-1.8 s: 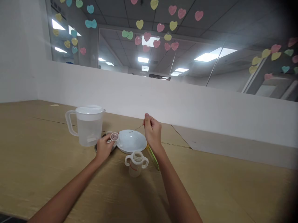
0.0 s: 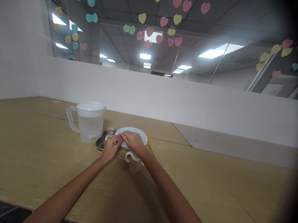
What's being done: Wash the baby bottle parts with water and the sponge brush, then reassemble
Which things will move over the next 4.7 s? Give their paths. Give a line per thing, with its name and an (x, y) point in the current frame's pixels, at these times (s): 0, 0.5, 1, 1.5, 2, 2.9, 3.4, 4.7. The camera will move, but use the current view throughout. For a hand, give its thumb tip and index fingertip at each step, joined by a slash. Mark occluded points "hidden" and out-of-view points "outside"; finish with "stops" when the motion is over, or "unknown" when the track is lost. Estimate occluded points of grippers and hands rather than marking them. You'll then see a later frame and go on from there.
thin wire cleaning brush: hidden hidden hidden (140, 122) (136, 129) (130, 140) stops
clear silicone bottle nipple: (121, 139) (122, 141) (124, 140) (125, 136) (133, 140) (147, 132) (147, 130) (120, 138)
white screw collar ring: (108, 138) (108, 138) (108, 138) (108, 138) (108, 138) (108, 138) hidden (122, 142)
left hand: (123, 139)/(125, 141) (123, 140)/(124, 144) (126, 140)/(126, 145) (125, 137)/(127, 136) (129, 138)/(130, 139) (123, 139)/(125, 132) (110, 139)/(112, 134) (118, 133)/(115, 130)
right hand: (120, 135)/(123, 141) (120, 134)/(122, 142) (122, 131)/(125, 141) (148, 115)/(145, 124) (139, 137)/(140, 139) (139, 134)/(137, 130) (141, 132)/(139, 127) (121, 145)/(123, 140)

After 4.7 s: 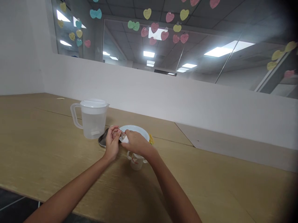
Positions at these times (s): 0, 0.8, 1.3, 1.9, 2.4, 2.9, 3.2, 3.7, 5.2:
clear silicone bottle nipple: (123, 136) (141, 132) (145, 139) (141, 145) (139, 147) (139, 146) (140, 144) (139, 141) (139, 145)
white screw collar ring: (124, 139) (144, 135) (143, 143) (140, 148) (139, 151) (139, 150) (139, 149) (139, 147) (139, 149)
left hand: (120, 131)/(118, 127) (128, 141)/(127, 132) (130, 142)/(130, 137) (135, 150)/(134, 139) (141, 159)/(138, 142) (140, 159)/(138, 144) (140, 159)/(138, 141) (140, 159)/(137, 139) (139, 158)/(137, 138)
right hand: (123, 142)/(125, 138) (137, 140)/(143, 138) (144, 148)/(142, 140) (143, 144)/(141, 144) (140, 142)/(144, 146) (140, 141)/(144, 145) (138, 146)/(142, 146) (136, 148)/(137, 137) (139, 140)/(141, 142)

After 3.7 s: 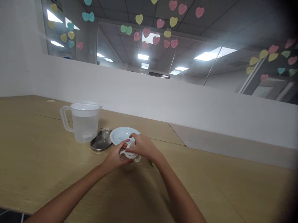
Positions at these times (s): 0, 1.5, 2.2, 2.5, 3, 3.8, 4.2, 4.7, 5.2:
left hand: (132, 160)/(130, 140) (132, 160)/(130, 139) (133, 159)/(128, 137) (131, 159)/(129, 137) (131, 158)/(129, 139) (131, 158)/(129, 138) (131, 157)/(128, 140) (114, 139)/(114, 137) (107, 139)/(106, 141)
right hand: (128, 149)/(130, 138) (131, 141)/(134, 143) (124, 141)/(132, 140) (133, 146)/(134, 146) (129, 138)/(134, 137) (129, 148)/(126, 133) (124, 146)/(127, 134) (125, 148)/(127, 136) (125, 149)/(127, 138)

